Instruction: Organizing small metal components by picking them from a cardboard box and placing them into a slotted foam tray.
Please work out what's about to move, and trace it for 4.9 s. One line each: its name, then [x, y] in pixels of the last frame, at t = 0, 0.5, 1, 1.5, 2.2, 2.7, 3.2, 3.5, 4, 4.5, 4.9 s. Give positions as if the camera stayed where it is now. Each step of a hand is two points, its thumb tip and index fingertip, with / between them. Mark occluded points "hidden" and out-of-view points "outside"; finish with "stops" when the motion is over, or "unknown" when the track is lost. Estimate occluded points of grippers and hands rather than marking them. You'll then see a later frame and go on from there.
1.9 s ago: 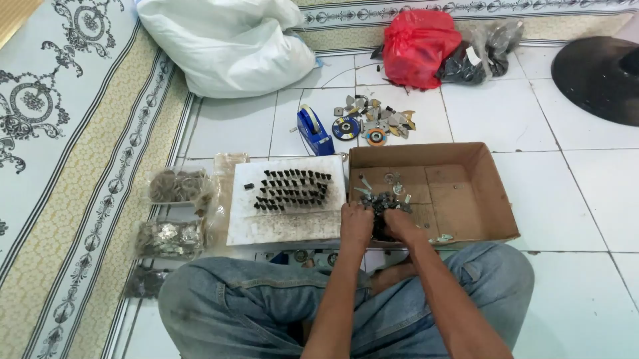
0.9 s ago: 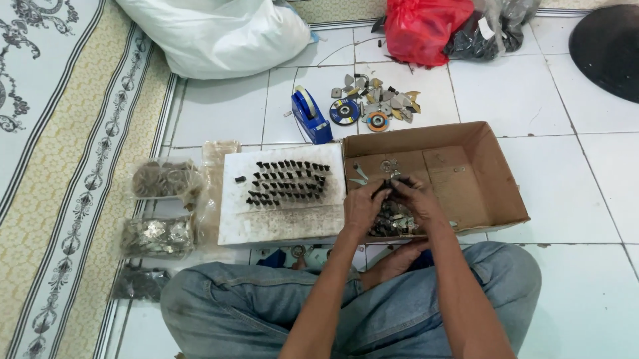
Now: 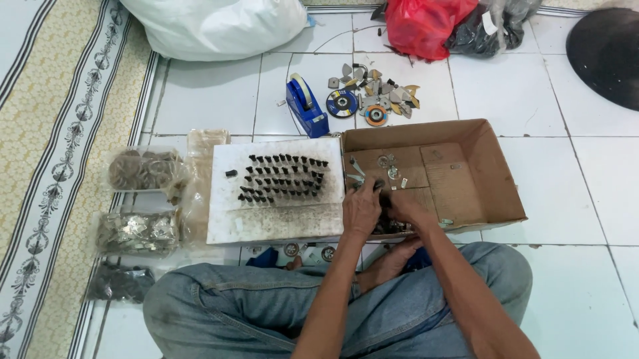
left hand: [381, 190]/[377, 179] [374, 199]/[376, 185] [373, 191]/[372, 183] [378, 199]/[377, 190] [373, 186]/[375, 177] [361, 184]/[358, 180] [368, 187]/[365, 179] [370, 187]/[367, 180] [367, 187]/[365, 180] [361, 186]/[362, 176] [355, 181]/[353, 179]
right hand: [386, 214]/[391, 207] [394, 200]/[390, 192] [390, 199]/[388, 190] [394, 194]/[388, 186] [394, 182]/[396, 177] [391, 180]/[392, 174] [389, 179]/[391, 172] [392, 178]/[393, 171] [386, 180]/[387, 174] stops

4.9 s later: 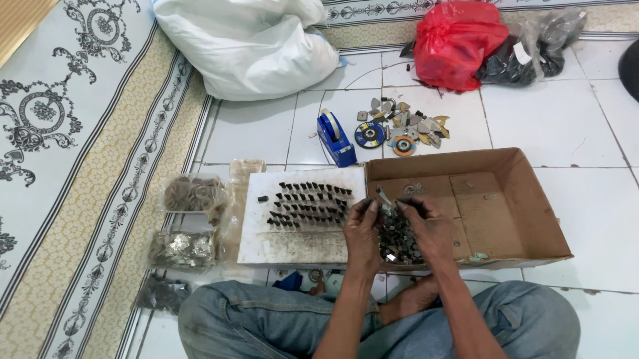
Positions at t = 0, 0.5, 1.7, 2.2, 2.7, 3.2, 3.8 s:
small black metal pieces: [374, 202] [383, 204] [386, 203] [386, 206] [369, 216] [350, 235] [303, 229]
left hand: [374, 203]/[372, 201] [377, 206]/[374, 202] [381, 205]/[378, 203] [380, 208]/[378, 203] [370, 222]/[369, 219] [350, 243]/[348, 235] [307, 242]/[303, 232]
right hand: [401, 201]/[407, 200] [392, 208]/[398, 202] [397, 210]/[399, 208] [396, 212]/[398, 209] [374, 220]/[378, 216] [363, 239]/[359, 229] [311, 227]/[305, 224]

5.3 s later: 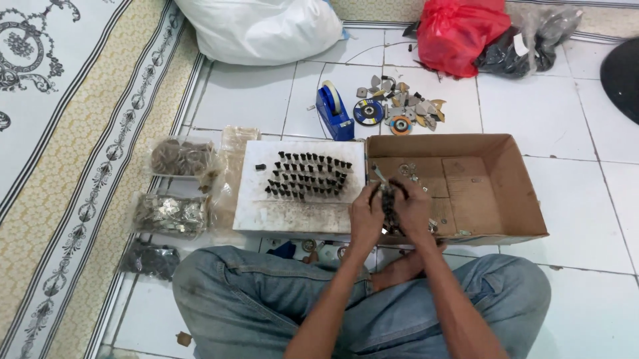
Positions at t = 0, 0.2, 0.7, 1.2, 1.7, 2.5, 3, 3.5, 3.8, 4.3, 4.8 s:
left hand: [377, 193]/[379, 179] [383, 198]/[389, 176] [379, 199]/[383, 179] [381, 215]/[383, 215] [384, 220]/[382, 219] [387, 235]/[384, 231] [391, 223]/[392, 224] [393, 195]/[389, 204] [392, 189]/[398, 184] [387, 196]/[392, 189] [388, 189]/[388, 180]
right hand: [396, 190]/[391, 180] [397, 205]/[398, 198] [378, 201]/[377, 193] [411, 226]/[416, 222] [410, 236]/[412, 211] [401, 238]/[407, 235] [397, 236]/[404, 227] [396, 201]/[396, 189] [407, 190]/[406, 182] [407, 197]/[403, 186] [395, 213]/[391, 205]

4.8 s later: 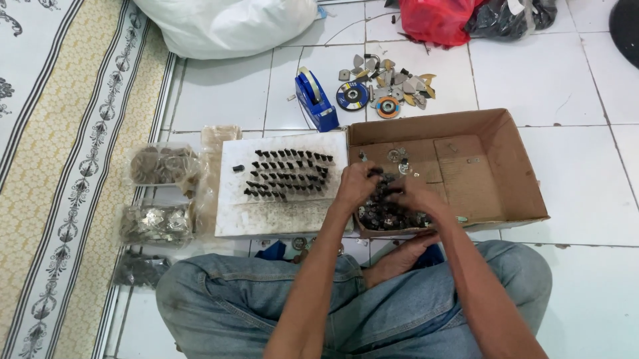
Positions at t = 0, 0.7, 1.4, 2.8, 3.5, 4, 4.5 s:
left hand: [379, 177]/[379, 167] [372, 170]/[374, 163] [372, 198]/[370, 198] [378, 217]/[369, 210] [378, 223]/[372, 213] [379, 231]/[378, 225] [276, 263]/[276, 262]
right hand: [391, 199]/[387, 191] [389, 199]/[384, 187] [392, 202]/[393, 192] [386, 199]/[389, 194] [381, 203]/[389, 203] [388, 206]/[384, 189] [307, 248]/[301, 228]

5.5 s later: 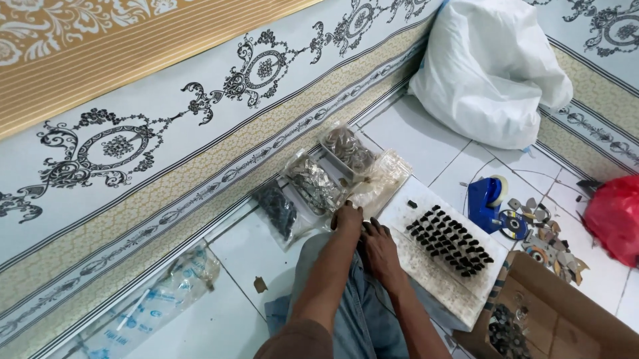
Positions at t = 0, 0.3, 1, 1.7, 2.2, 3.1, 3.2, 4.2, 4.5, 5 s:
clear plastic bag: hidden [358, 199] [370, 202] [388, 289] [392, 273] [422, 271] [422, 270] [426, 299] [422, 300] [411, 301]
left hand: [354, 226]/[359, 210] [358, 207]/[356, 213] [356, 193]/[352, 187] [358, 262]/[379, 259] [384, 244]/[386, 237] [398, 233]/[389, 255] [395, 237]/[396, 245] [428, 328]/[438, 314] [432, 351]/[425, 314] [401, 318]/[401, 305]
right hand: [362, 246]/[357, 233] [361, 244]/[357, 232] [366, 247]/[369, 232] [422, 292]/[417, 280] [414, 319]/[408, 313] [459, 305]/[457, 299] [464, 307]/[460, 302] [426, 329]/[434, 308] [425, 337]/[420, 311] [432, 325]/[432, 311]

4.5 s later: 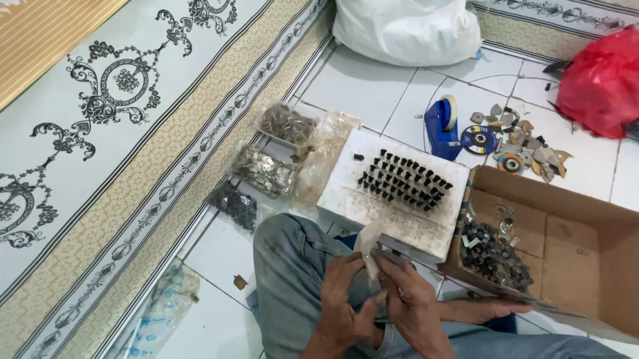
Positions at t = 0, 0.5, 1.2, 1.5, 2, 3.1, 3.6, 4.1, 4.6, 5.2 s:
clear plastic bag: [369, 249] [360, 253] [346, 253] [351, 259] [332, 261] [336, 202] [339, 206] [330, 206] [350, 190] [346, 189]
left hand: [380, 295]/[368, 262] [350, 272]/[345, 261] [337, 268]/[334, 259] [340, 270]/[337, 257] [321, 266]/[318, 255] [375, 205]/[375, 201] [378, 213]/[377, 212] [366, 211]/[366, 205] [358, 159]/[361, 159] [349, 157]/[353, 155]
right hand: [386, 281]/[375, 259] [389, 268]/[387, 255] [365, 285]/[375, 259] [379, 268]/[377, 252] [397, 207]/[398, 196] [423, 214]/[423, 206] [390, 232]/[393, 214] [404, 228]/[402, 213] [379, 167]/[369, 162] [393, 146]/[383, 139]

